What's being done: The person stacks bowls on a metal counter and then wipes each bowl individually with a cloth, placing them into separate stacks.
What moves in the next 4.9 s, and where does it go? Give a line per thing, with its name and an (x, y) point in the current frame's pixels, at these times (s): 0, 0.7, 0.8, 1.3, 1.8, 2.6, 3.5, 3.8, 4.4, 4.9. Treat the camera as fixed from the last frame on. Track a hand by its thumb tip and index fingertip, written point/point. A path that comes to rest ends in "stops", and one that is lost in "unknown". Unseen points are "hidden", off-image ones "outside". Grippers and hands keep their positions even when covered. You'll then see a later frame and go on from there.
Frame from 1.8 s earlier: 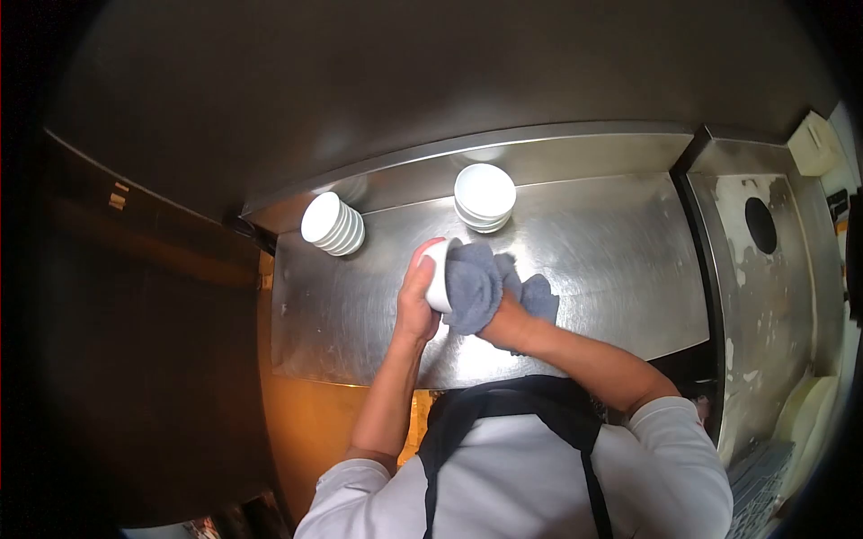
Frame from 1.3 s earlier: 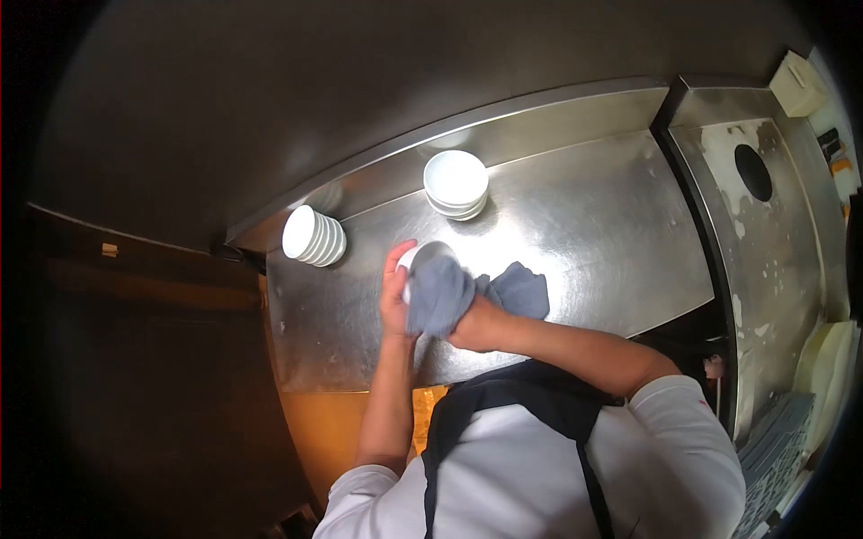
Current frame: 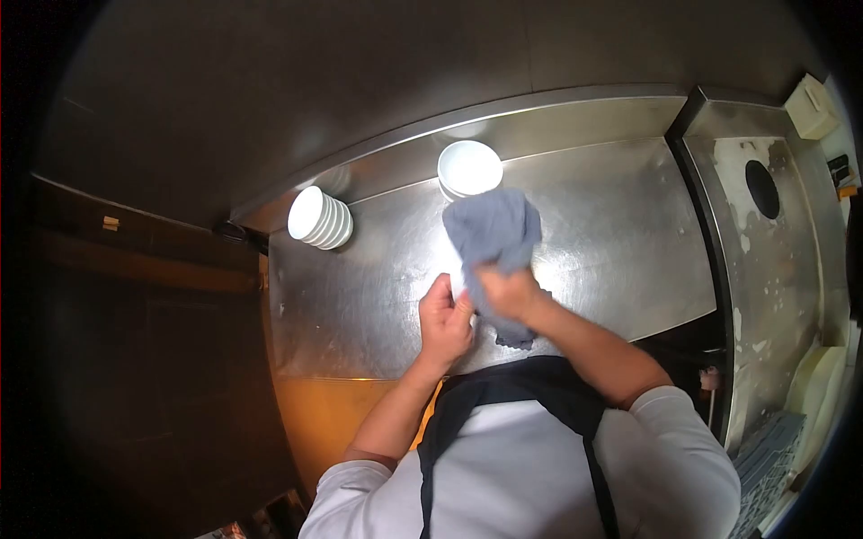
blue-grey cloth: (494, 243) (603, 244) (620, 244) (592, 269) (575, 278) (472, 261) (368, 295) (364, 304) (390, 312) (476, 275)
small white bowl: (460, 276) (290, 206) (296, 209) stops
small white bowl: (469, 167) (469, 167) (469, 167) (469, 167) (470, 166) (466, 295) (333, 291) (322, 285) (357, 296) (432, 275)
left hand: (472, 290)/(475, 283) (312, 221)/(307, 225) (314, 222)/(311, 225) (446, 218)/(442, 187) (478, 187)/(476, 191) (452, 287)/(460, 288) (307, 315)/(320, 291) (299, 301)/(302, 285) (339, 283)/(357, 269) (406, 261)/(440, 244)
right hand: (463, 275)/(460, 252) (640, 186)/(607, 182) (664, 183)/(628, 177) (577, 222)/(583, 204) (573, 232)/(568, 225) (473, 270)/(473, 269) (343, 299)/(364, 288) (336, 298)/(358, 283) (373, 348)/(360, 322) (458, 331)/(451, 287)

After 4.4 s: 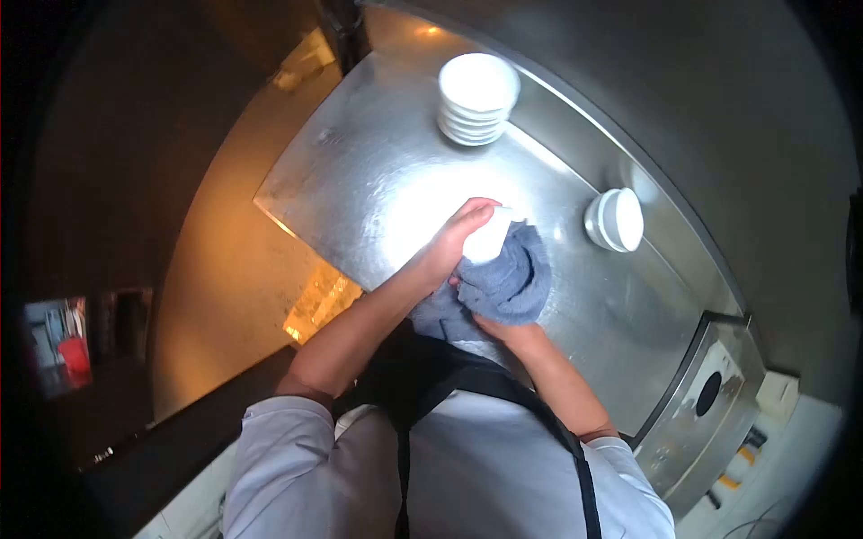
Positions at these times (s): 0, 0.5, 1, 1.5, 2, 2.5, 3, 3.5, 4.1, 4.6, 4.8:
blue-grey cloth: (503, 280) (612, 327) (607, 349) (614, 344) (577, 329) (555, 329) (558, 342) (622, 354) (626, 369) (638, 360) (595, 381)
small white bowl: (487, 236) (578, 292) (590, 323) (582, 309) (582, 296) (547, 290) (555, 260) (572, 257) (616, 304) (597, 325) (589, 333)
left hand: (487, 210)/(505, 209) (578, 265)/(599, 271) (605, 298)/(636, 304) (592, 273)/(612, 291) (582, 294)/(593, 269) (568, 265)/(579, 282) (557, 244)/(566, 264) (555, 257)/(565, 260) (599, 323)/(610, 318) (586, 318)/(599, 304) (566, 347)/(573, 345)
right hand: (449, 295)/(456, 259) (569, 360)/(591, 321) (674, 401)/(684, 356) (614, 337)/(640, 318) (556, 330)/(563, 300) (531, 337)/(546, 322) (619, 318)/(600, 318) (588, 341)/(614, 325) (595, 333)/(641, 335) (611, 340)/(634, 324) (655, 329)/(650, 305)

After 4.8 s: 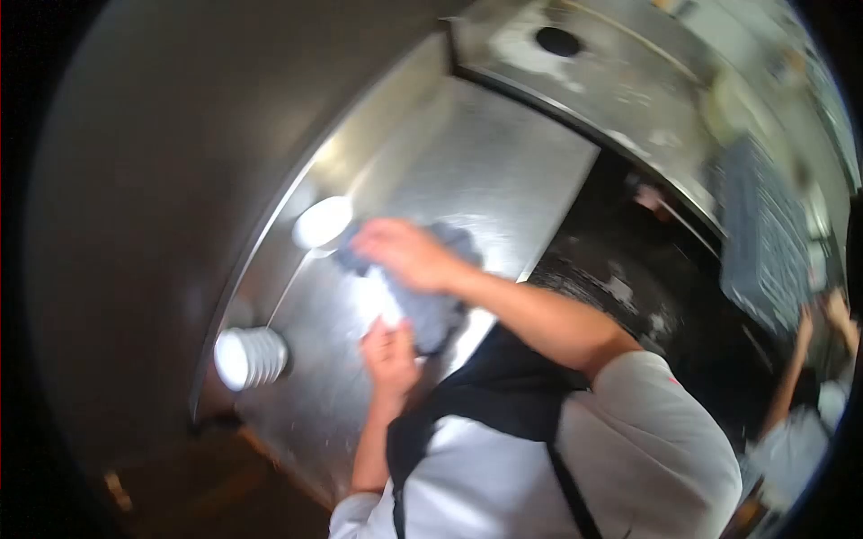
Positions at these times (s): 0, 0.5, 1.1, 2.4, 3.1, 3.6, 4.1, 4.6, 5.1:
blue-grey cloth: (431, 299) (398, 291) (380, 309) (401, 234) (379, 294) (366, 350) (350, 317) (335, 338) (377, 364)
small white bowl: (387, 303) (303, 334) (227, 360) stops
small white bowl: (322, 222) (322, 222) (322, 222) hidden (332, 335) (340, 332) (321, 337) (327, 345) (335, 335)
left hand: (404, 324)/(406, 313) (417, 338)/(417, 326) (256, 362)/(248, 352) (400, 265)/(395, 268) (326, 326)/(321, 302) (315, 320)/(327, 297) (297, 329)/(311, 304) (297, 334)/(318, 308) (306, 320)/(325, 300)
right hand: (361, 248)/(351, 244) (337, 282)/(338, 277) (378, 261)/(364, 264) (400, 273)/(401, 241) (363, 370)/(345, 340) (346, 363)/(343, 343) (358, 373)/(346, 349) (338, 363)/(326, 322) (360, 358)/(329, 336)

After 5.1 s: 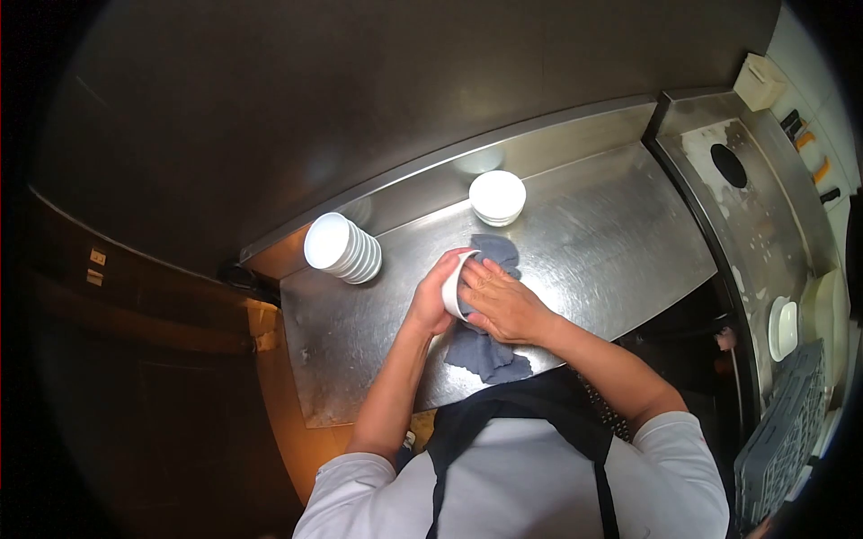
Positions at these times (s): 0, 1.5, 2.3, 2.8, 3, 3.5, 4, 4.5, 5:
blue-grey cloth: (485, 330) (491, 322) (495, 272) (504, 316) (502, 309) (511, 294) (459, 284) (510, 287) (471, 306)
small white bowl: (458, 284) (459, 282) (476, 261) (487, 247) (455, 238) (330, 241) (428, 296) (400, 284) (428, 285)
left hand: (447, 254)/(472, 250) (444, 254)/(465, 254) (481, 264)/(480, 273) (505, 279)/(498, 275) (476, 272)/(466, 277) (346, 256)/(339, 260) (452, 301)/(446, 291) (416, 314)/(395, 321) (464, 318)/(439, 323)
right hand: (472, 316)/(461, 281) (461, 315)/(462, 289) (477, 287)/(482, 263) (526, 229)/(497, 246) (519, 249)/(513, 258) (542, 230)/(521, 237) (461, 316)/(451, 281) (531, 252)/(520, 243) (479, 306)/(466, 285)

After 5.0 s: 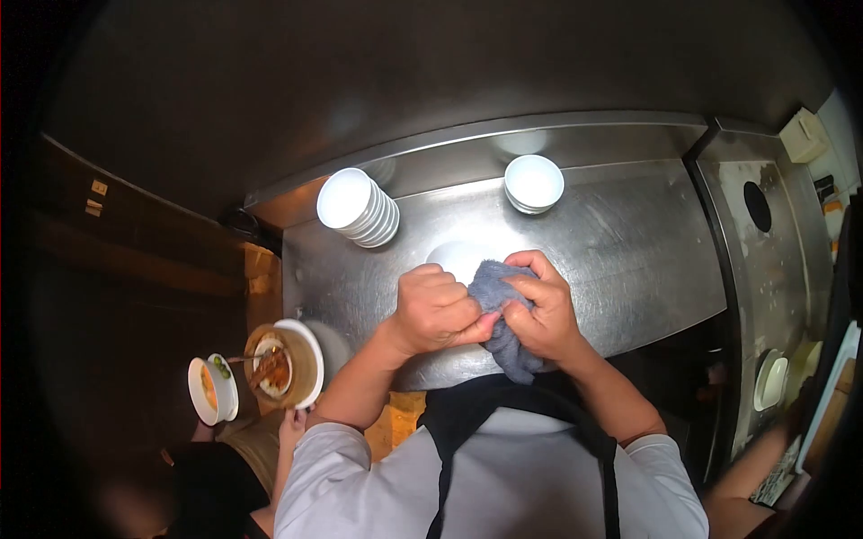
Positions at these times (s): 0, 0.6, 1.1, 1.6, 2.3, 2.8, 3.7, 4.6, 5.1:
blue-grey cloth: (503, 303) (551, 306) (570, 260) (570, 260) (570, 260) (570, 260) (561, 283) (536, 219) (549, 256)
small white bowl: (460, 272) (486, 292) (487, 289) (480, 271) (468, 278) (330, 183) (337, 193) stops
small white bowl: (534, 181) (534, 181) (534, 181) (534, 181) (534, 181) (534, 181) (534, 181) (527, 271) (512, 269)
left hand: (490, 314)/(463, 315) (497, 328)/(473, 330) (499, 327)/(472, 329) (494, 300)/(465, 299) (482, 301)/(454, 303) (355, 199)/(342, 206) (541, 230)/(543, 201) (508, 236)/(515, 249) (529, 268)/(502, 233)
right hand: (508, 303)/(498, 278) (573, 259)/(572, 247) (525, 318)/(517, 312) (527, 297)/(512, 287) (561, 263)/(554, 266) (578, 251)/(562, 260) (514, 333)/(518, 294) (555, 219)/(534, 222) (561, 235)/(546, 239)

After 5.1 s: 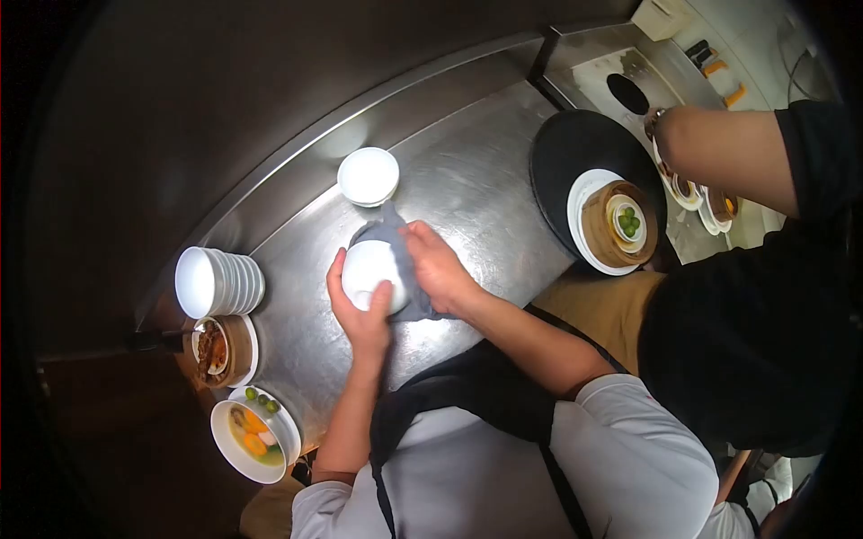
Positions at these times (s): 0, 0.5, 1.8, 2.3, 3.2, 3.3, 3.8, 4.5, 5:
blue-grey cloth: (398, 256) (375, 258) (391, 314) (419, 267) (409, 319) (384, 296) (412, 255) (417, 235) (370, 269)
small white bowl: (374, 276) hidden (376, 301) (358, 299) (334, 268) (273, 264) (179, 293) (191, 291) (191, 291)
small white bowl: (368, 175) (368, 175) (368, 175) (368, 175) (368, 175) (368, 175) (368, 175) (321, 266) (367, 297)
left hand: (380, 284)/(346, 253) (335, 281)/(358, 256) (356, 275)/(373, 264) (333, 289)/(354, 273) (383, 292)/(367, 299) (332, 286)/(320, 294) (211, 288)/(207, 295) (272, 278)/(291, 283) (297, 279)/(322, 254)
right hand: (402, 228)/(390, 236) (368, 324)/(360, 275) (370, 325)/(367, 296) (425, 226)/(428, 217) (400, 234)/(373, 243) (413, 221)/(375, 236) (459, 185)/(419, 192) (398, 276)/(394, 263) (391, 262)/(380, 251)

